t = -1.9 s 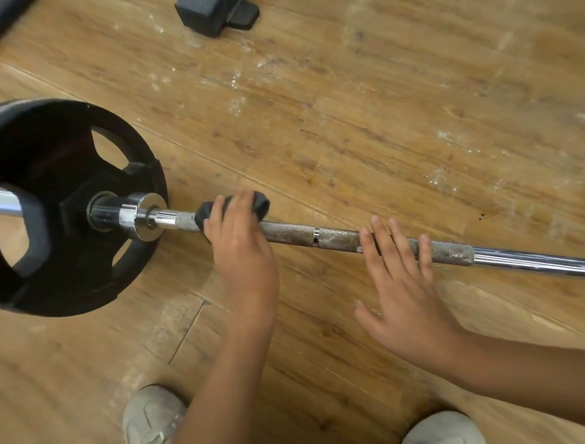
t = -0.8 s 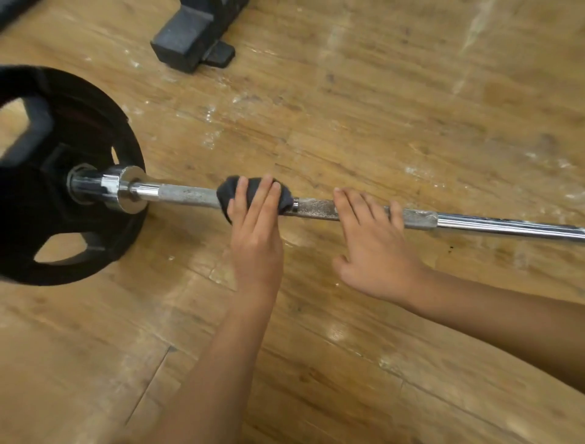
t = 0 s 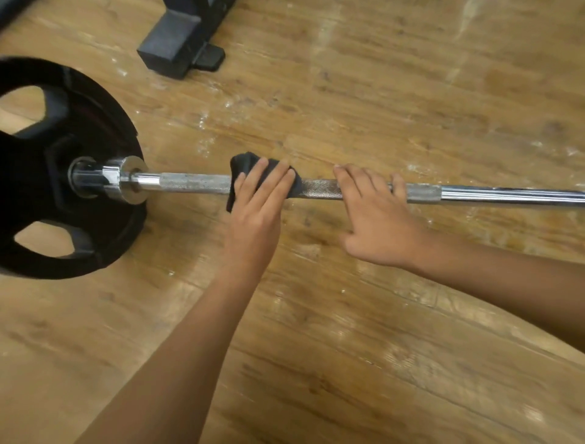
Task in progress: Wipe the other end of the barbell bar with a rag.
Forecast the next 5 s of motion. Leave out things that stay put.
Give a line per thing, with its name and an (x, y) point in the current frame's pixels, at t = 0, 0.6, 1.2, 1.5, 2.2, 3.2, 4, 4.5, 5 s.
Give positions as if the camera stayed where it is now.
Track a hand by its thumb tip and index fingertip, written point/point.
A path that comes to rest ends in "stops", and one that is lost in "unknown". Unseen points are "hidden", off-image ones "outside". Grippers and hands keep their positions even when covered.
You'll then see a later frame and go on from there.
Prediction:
dark gray rag: (261, 179) (241, 159) (252, 159) (263, 171) (239, 163) (284, 145) (317, 146) (297, 143) (299, 144)
steel barbell with black weight plate: (298, 188) (299, 175) (299, 175) (299, 176) (302, 168) (316, 156) (324, 155) stops
left hand: (268, 189)/(280, 169) (265, 181)/(274, 160) (267, 177)/(277, 156) (269, 190)/(292, 173) (257, 178)/(268, 156) (287, 165)/(303, 140) (318, 169)/(341, 142) (297, 166)/(320, 139) (305, 158)/(322, 139)
right hand: (337, 231)/(337, 164) (341, 215)/(339, 147) (335, 212)/(342, 139) (338, 216)/(340, 143) (336, 205)/(341, 141) (407, 147)/(405, 143) (404, 152)/(409, 133) (406, 151)/(408, 137) (405, 155)/(409, 139)

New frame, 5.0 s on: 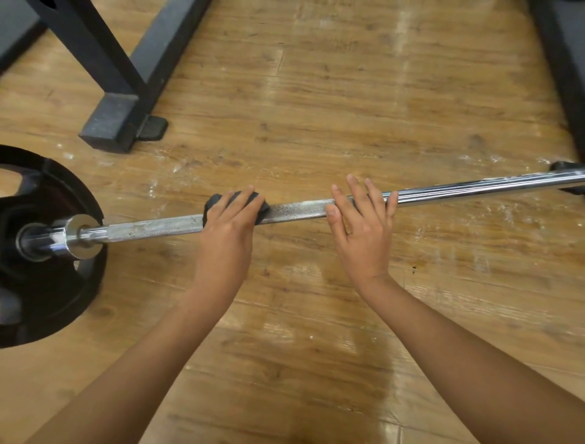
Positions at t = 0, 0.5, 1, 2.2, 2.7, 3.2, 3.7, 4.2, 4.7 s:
dark gray rag: (235, 209) (247, 224) (249, 252) (255, 305) (257, 316) (260, 277) (269, 227) (253, 200) (261, 197)
steel barbell with black weight plate: (261, 214) (268, 230) (268, 256) (268, 309) (270, 314) (271, 283) (268, 238) (266, 210) (264, 199)
left hand: (243, 221)/(256, 200) (249, 246)/(267, 217) (258, 276)/(274, 245) (258, 331)/(280, 299) (288, 348)/(286, 304) (288, 304)/(284, 280) (276, 230)/(278, 211) (265, 207)/(268, 186) (277, 204)/(278, 180)
right hand: (333, 202)/(337, 185) (338, 216)/(340, 199) (341, 244)/(342, 222) (349, 304)/(349, 276) (350, 309)/(349, 283) (344, 277)/(341, 253) (335, 226)/(333, 214) (329, 195)/(327, 187) (327, 184)/(324, 180)

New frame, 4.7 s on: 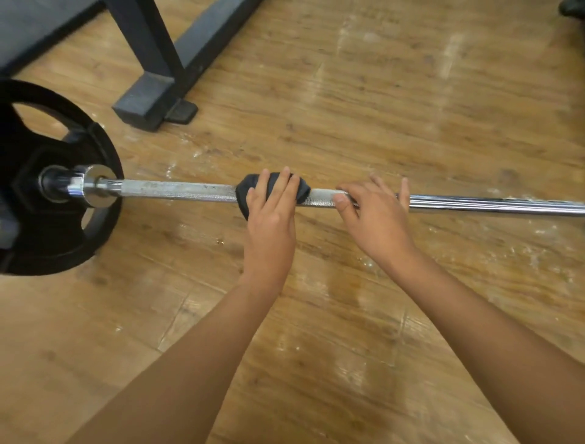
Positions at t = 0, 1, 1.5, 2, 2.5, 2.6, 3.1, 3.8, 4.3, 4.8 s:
dark gray rag: (271, 192) (268, 188) (303, 186) (284, 185) (285, 180) (284, 185) (291, 184) (301, 205) (300, 223) (299, 229)
steel barbell with black weight plate: (274, 196) (247, 192) (249, 190) (248, 191) (251, 188) (249, 188) (249, 191) (246, 210) (245, 228) (243, 240)
left hand: (286, 203)/(291, 178) (210, 195)/(216, 168) (212, 192)/(217, 167) (212, 192)/(216, 168) (216, 191)/(216, 167) (216, 190)/(216, 166) (216, 194)/(214, 168) (213, 220)/(212, 191) (233, 238)/(240, 212) (232, 250)/(244, 218)
right hand: (340, 191)/(339, 186) (251, 194)/(258, 175) (293, 186)/(295, 176) (261, 182)/(263, 181) (267, 174)/(265, 177) (269, 190)/(269, 179) (272, 180)/(283, 169) (290, 201)/(299, 186) (286, 219)/(295, 206) (280, 226)/(288, 216)

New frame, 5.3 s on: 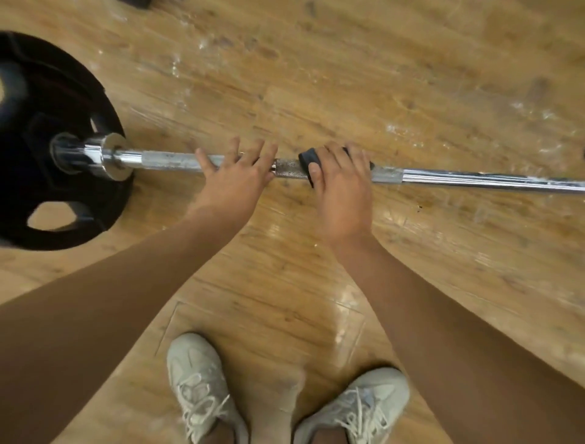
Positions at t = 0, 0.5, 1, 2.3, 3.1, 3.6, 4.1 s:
dark gray rag: (334, 164) (344, 183) (345, 185) (341, 217) (360, 238) (358, 232) (357, 223)
steel barbell with black weight plate: (274, 168) (273, 183) (276, 190) (269, 220) (268, 238) (274, 232) (284, 221)
left hand: (268, 170)/(271, 137) (266, 191)/(270, 159) (280, 190)/(274, 169) (278, 223)/(269, 199) (288, 243)/(285, 214) (300, 237)/(301, 212) (304, 223)/(306, 198)
right hand: (318, 163)/(323, 152) (334, 180)/(339, 166) (334, 182)/(337, 172) (335, 215)/(341, 198) (348, 242)/(348, 226) (345, 235)/(343, 221) (349, 228)/(342, 207)

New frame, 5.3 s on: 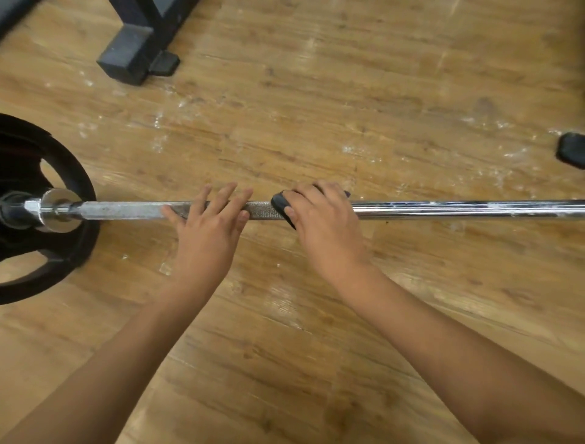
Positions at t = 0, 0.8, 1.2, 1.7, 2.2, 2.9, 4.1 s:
dark gray rag: (309, 205) (314, 220) (311, 242) (316, 260) (329, 252) (346, 240) (311, 287)
steel barbell with black weight plate: (221, 211) (222, 223) (215, 250) (213, 262) (215, 259) (212, 248) (205, 297)
left hand: (243, 209)/(247, 189) (242, 226)/(247, 201) (242, 253)/(245, 228) (240, 267)/(243, 239) (252, 267)/(245, 235) (283, 246)/(282, 226) (259, 304)/(248, 267)
right hand: (292, 207)/(293, 199) (294, 215)/(297, 216) (297, 251)/(296, 240) (307, 262)/(304, 253) (320, 258)/(315, 241) (333, 240)/(331, 228) (308, 295)/(299, 275)

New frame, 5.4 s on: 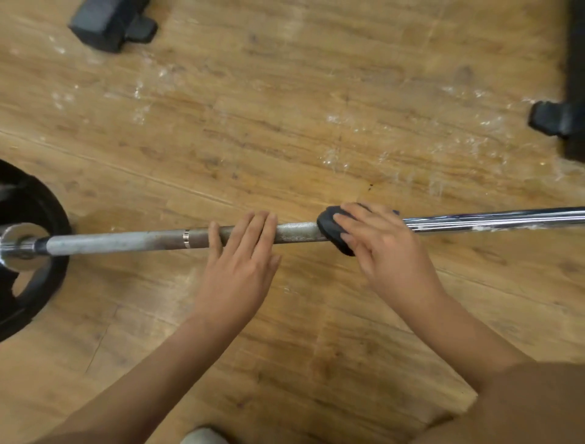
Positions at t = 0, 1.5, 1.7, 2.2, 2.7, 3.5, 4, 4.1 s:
dark gray rag: (356, 227) (361, 167) (326, 172) (372, 185) (348, 218) (347, 256) (349, 269) (345, 264)
steel barbell with black weight plate: (199, 238) (204, 180) (202, 181) (200, 200) (199, 231) (199, 266) (197, 286) (198, 287)
left hand: (273, 250)/(266, 215) (280, 177)/(268, 160) (278, 177)/(267, 161) (280, 202)/(268, 173) (281, 242)/(270, 204) (285, 284)/(272, 242) (290, 302)/(271, 263) (291, 304)/(272, 265)
right hand: (351, 229)/(343, 213) (345, 166)/(343, 158) (317, 175)/(313, 167) (363, 188)/(361, 172) (334, 225)/(331, 206) (338, 273)/(332, 239) (338, 274)/(334, 247) (335, 265)/(332, 243)

